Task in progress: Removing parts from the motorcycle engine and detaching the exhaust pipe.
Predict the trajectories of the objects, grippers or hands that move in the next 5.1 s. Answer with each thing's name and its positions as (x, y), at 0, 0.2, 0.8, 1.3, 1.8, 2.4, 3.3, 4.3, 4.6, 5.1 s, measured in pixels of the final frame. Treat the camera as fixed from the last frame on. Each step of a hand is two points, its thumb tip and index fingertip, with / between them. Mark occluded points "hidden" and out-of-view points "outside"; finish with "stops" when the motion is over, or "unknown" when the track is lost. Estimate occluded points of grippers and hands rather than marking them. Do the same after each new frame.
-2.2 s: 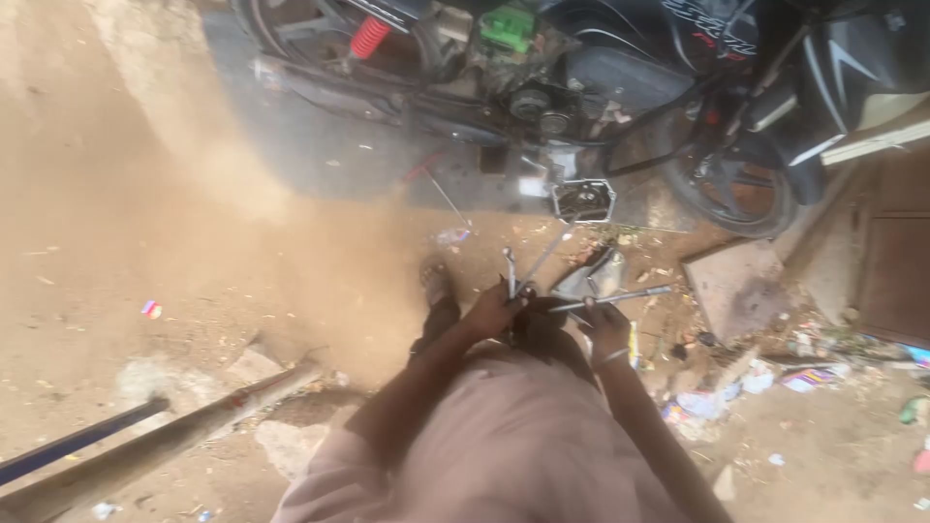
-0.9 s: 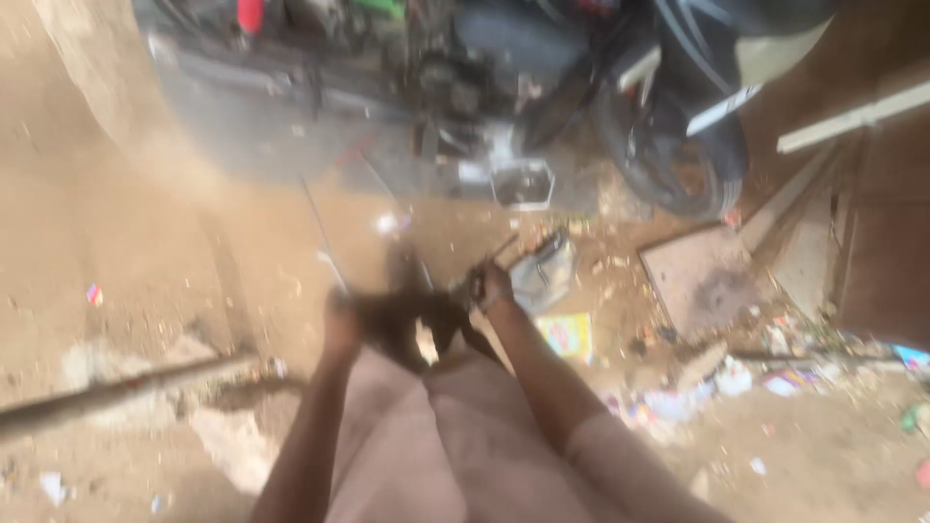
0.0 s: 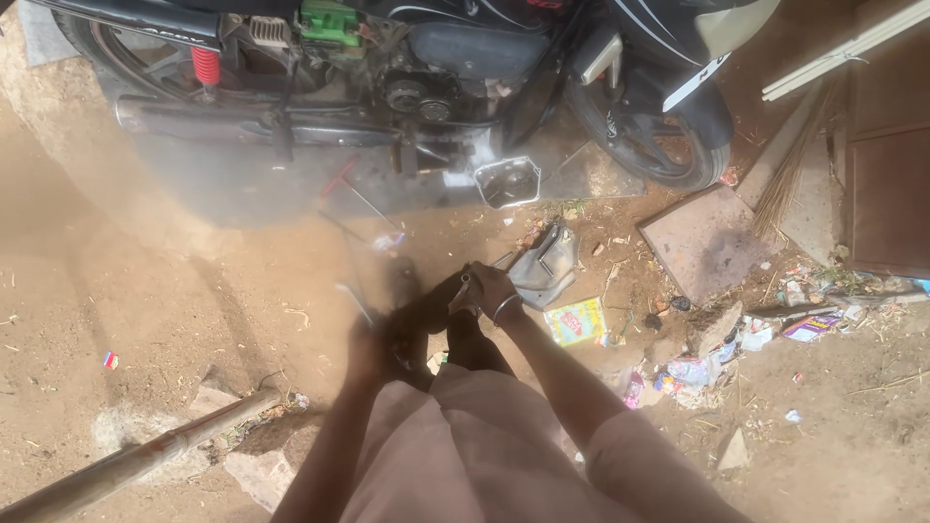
long steel T-handle socket wrench: (477, 282) (531, 297) (519, 290) (447, 286) (459, 258) (462, 234) (449, 228) (441, 180) stops
slim chrome T-handle socket wrench: (298, 263) (299, 265) (297, 268) (321, 223) (375, 237) (311, 215) stops
chrome ring spanner: (357, 305) (312, 306) (297, 284) (320, 238) (378, 240) (325, 224) stops
black cloth rag: (418, 312) (399, 300) (345, 277) (362, 237) (399, 260) (327, 232) stops
left hand: (386, 313)/(388, 315) (354, 310)/(355, 308) (343, 293)/(348, 287) (365, 258)/(356, 241) (388, 244)/(392, 243) (449, 266)/(451, 264) (447, 234)/(452, 235) (442, 191)/(441, 183) (446, 190)/(440, 180) (440, 210)/(438, 215)
right hand: (472, 274)/(472, 267) (526, 288)/(529, 288) (518, 270)/(510, 273) (456, 311)/(449, 307) (463, 292)/(460, 283) (464, 258)/(468, 250) (453, 249)/(455, 242) (431, 218)/(437, 207) (432, 221)/(444, 223) (442, 217)/(448, 212)

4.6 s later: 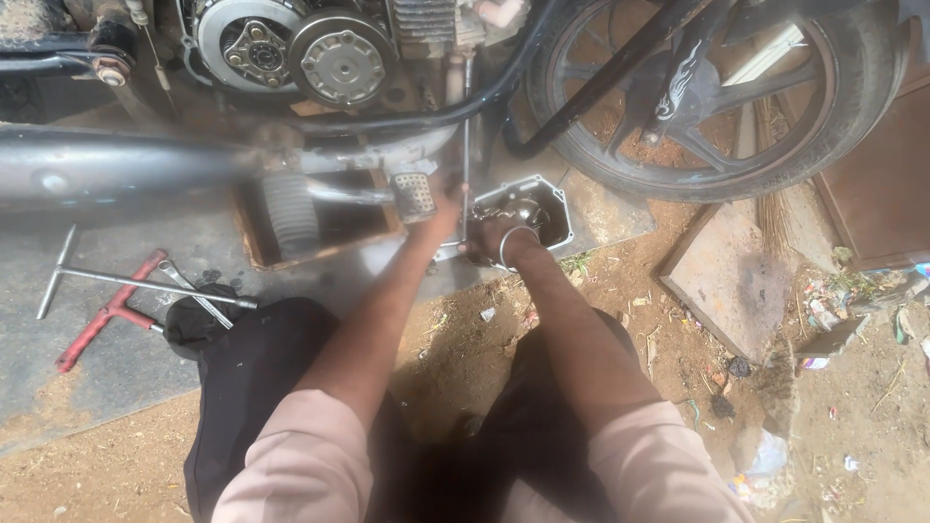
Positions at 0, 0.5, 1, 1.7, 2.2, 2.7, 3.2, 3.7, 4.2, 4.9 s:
long steel T-handle socket wrench: (466, 160) (462, 155) (460, 162) (454, 167) (448, 171) (448, 161) (444, 170) (451, 170) stops
oily metal clutch cover: (520, 218) (520, 218) (520, 218) (520, 218) (547, 235) (553, 205) (643, 213) stops
left hand: (464, 187)/(446, 172) (470, 225)/(461, 240) (466, 217)/(462, 224) (467, 235)/(454, 230) (462, 247)/(469, 250) (458, 263)/(449, 241) (428, 255)/(437, 249) (430, 249)/(438, 250) (481, 258)/(424, 238) (431, 240)/(451, 247)
right hand: (460, 250)/(481, 250) (473, 239)/(477, 229) (465, 250)/(469, 224) (456, 226)/(460, 224) (482, 225)/(481, 225) (499, 236)/(515, 225) (467, 268)/(466, 243) (478, 251)/(476, 232) (454, 235)/(460, 234) (456, 215)/(460, 216)

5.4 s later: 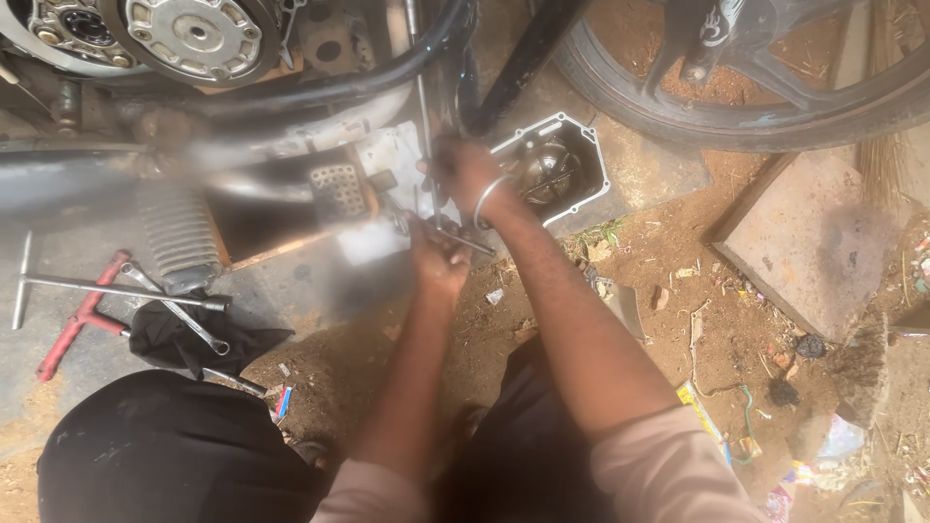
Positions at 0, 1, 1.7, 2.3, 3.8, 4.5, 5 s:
long steel T-handle socket wrench: (426, 116) (429, 120) (439, 121) (450, 120) (476, 139) (481, 117) (477, 118)
left hand: (407, 218)/(443, 219) (499, 209)/(433, 177) (502, 245)/(509, 229) (482, 247)/(477, 245) (484, 187)/(503, 194) (471, 221)/(497, 214) (466, 213)/(487, 213)
right hand: (423, 163)/(435, 166) (449, 165)/(428, 166) (426, 207)/(429, 217) (446, 191)/(437, 204) (465, 149)/(481, 156) (467, 144)/(479, 147) (459, 150)/(469, 151)

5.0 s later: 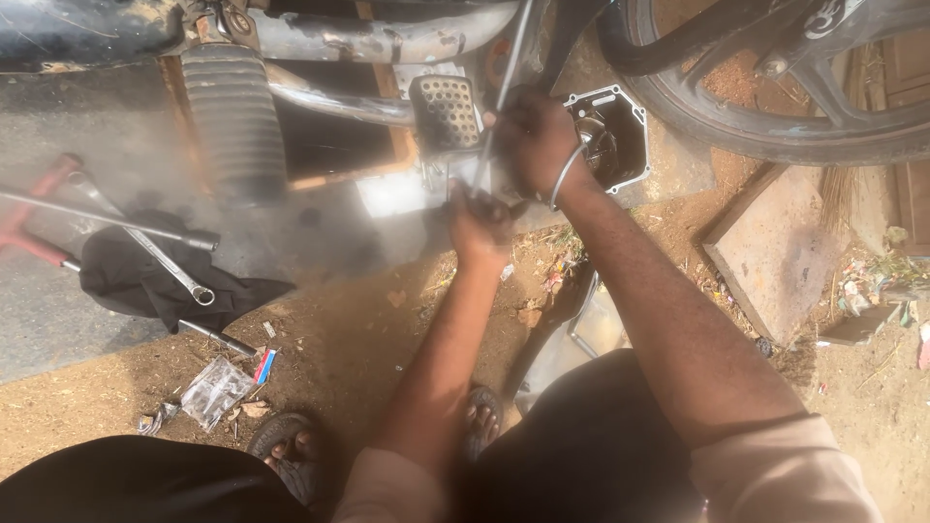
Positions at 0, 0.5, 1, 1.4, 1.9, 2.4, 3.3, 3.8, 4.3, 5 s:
long steel T-handle socket wrench: (504, 90) (512, 85) (519, 91) (526, 88) (522, 87) (524, 84) (514, 78) (517, 74) (519, 70) (522, 66)
left hand: (462, 189)/(485, 194) (482, 179)/(489, 185) (505, 193)/(508, 192) (513, 190)/(517, 182) (478, 176)/(508, 189) (485, 185)/(506, 210) (500, 175)/(496, 160) (472, 153)/(501, 174) (479, 174)/(500, 176) (434, 186)/(453, 190)
right hand: (490, 118)/(497, 122) (498, 95)/(490, 109) (512, 94)/(509, 111) (519, 88)/(519, 109) (510, 113)/(516, 129) (512, 112)/(518, 122) (505, 116)/(498, 120) (499, 119)/(495, 129) (500, 121)/(504, 130) (496, 107)/(515, 104)

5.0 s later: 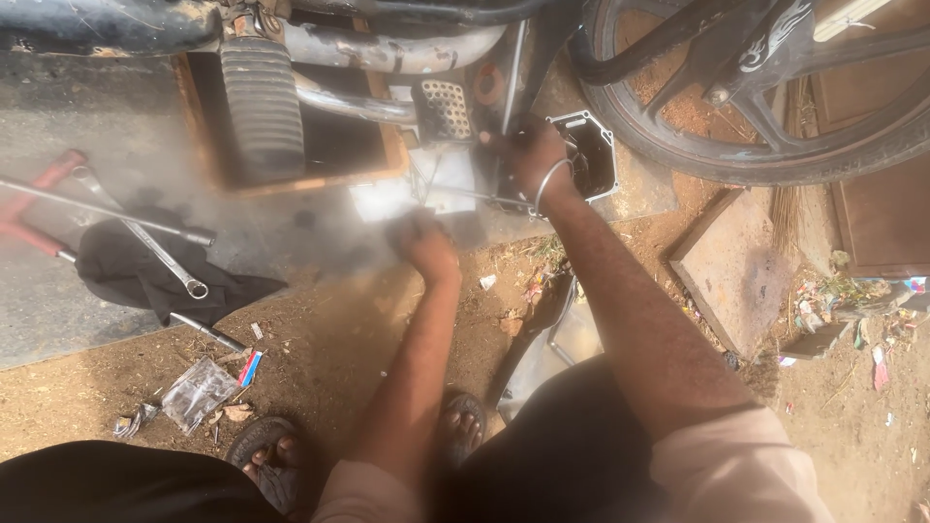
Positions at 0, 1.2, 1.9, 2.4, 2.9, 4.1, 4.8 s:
long steel T-handle socket wrench: (510, 102) (505, 259) (510, 246) (491, 158) (506, 118) (488, 142) (482, 164)
left hand: (422, 209)/(441, 213) (445, 203)/(442, 210) (400, 200)/(393, 198) (444, 202)/(443, 201) (464, 211)/(464, 201) (451, 200)/(454, 187) (445, 197)/(452, 187)
right hand: (485, 137)/(503, 135) (533, 298)/(536, 300) (529, 277)/(529, 281) (486, 196)/(490, 210) (494, 156)/(501, 155) (474, 167)/(490, 144) (467, 199)/(472, 179)

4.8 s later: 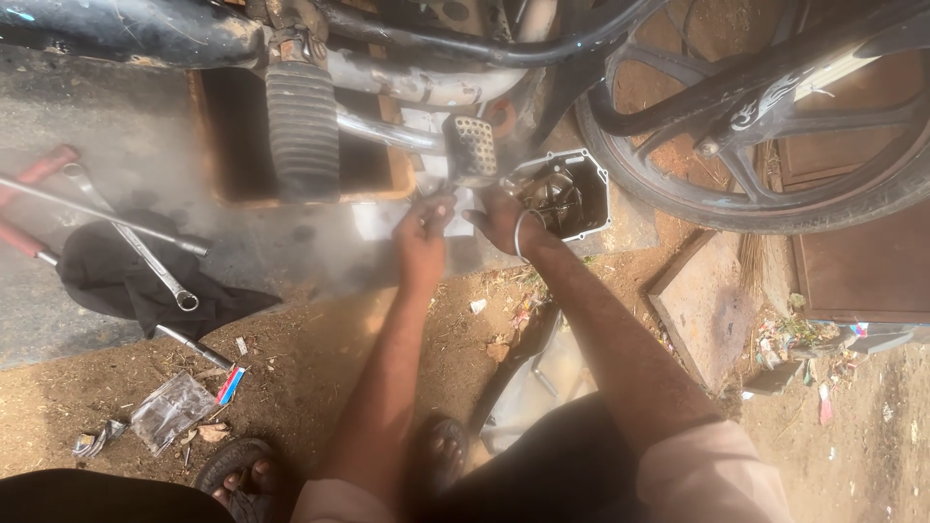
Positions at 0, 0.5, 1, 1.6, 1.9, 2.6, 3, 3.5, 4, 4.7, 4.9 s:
long steel T-handle socket wrench: (482, 177) (476, 188) (476, 183) (473, 128) (486, 141) (482, 181) (482, 182) (484, 187) (494, 147) (499, 180) (500, 188)
left hand: (445, 208)/(452, 198) (465, 234)/(478, 208) (466, 204)/(452, 184) (481, 185)/(466, 178) (461, 201)/(454, 193) (473, 218)/(461, 182) (473, 206)/(464, 192) (490, 230)/(476, 222) (476, 231)/(478, 218) (485, 203)/(480, 191) (473, 190)/(488, 196)
right hand: (465, 210)/(470, 190) (482, 218)/(478, 221) (476, 194)/(476, 207) (476, 150)/(457, 151) (464, 188)/(471, 178) (504, 205)/(499, 209) (495, 168)/(494, 173) (477, 194)/(484, 196) (489, 196)/(497, 188) (495, 160)/(497, 143) (502, 158)/(500, 146)

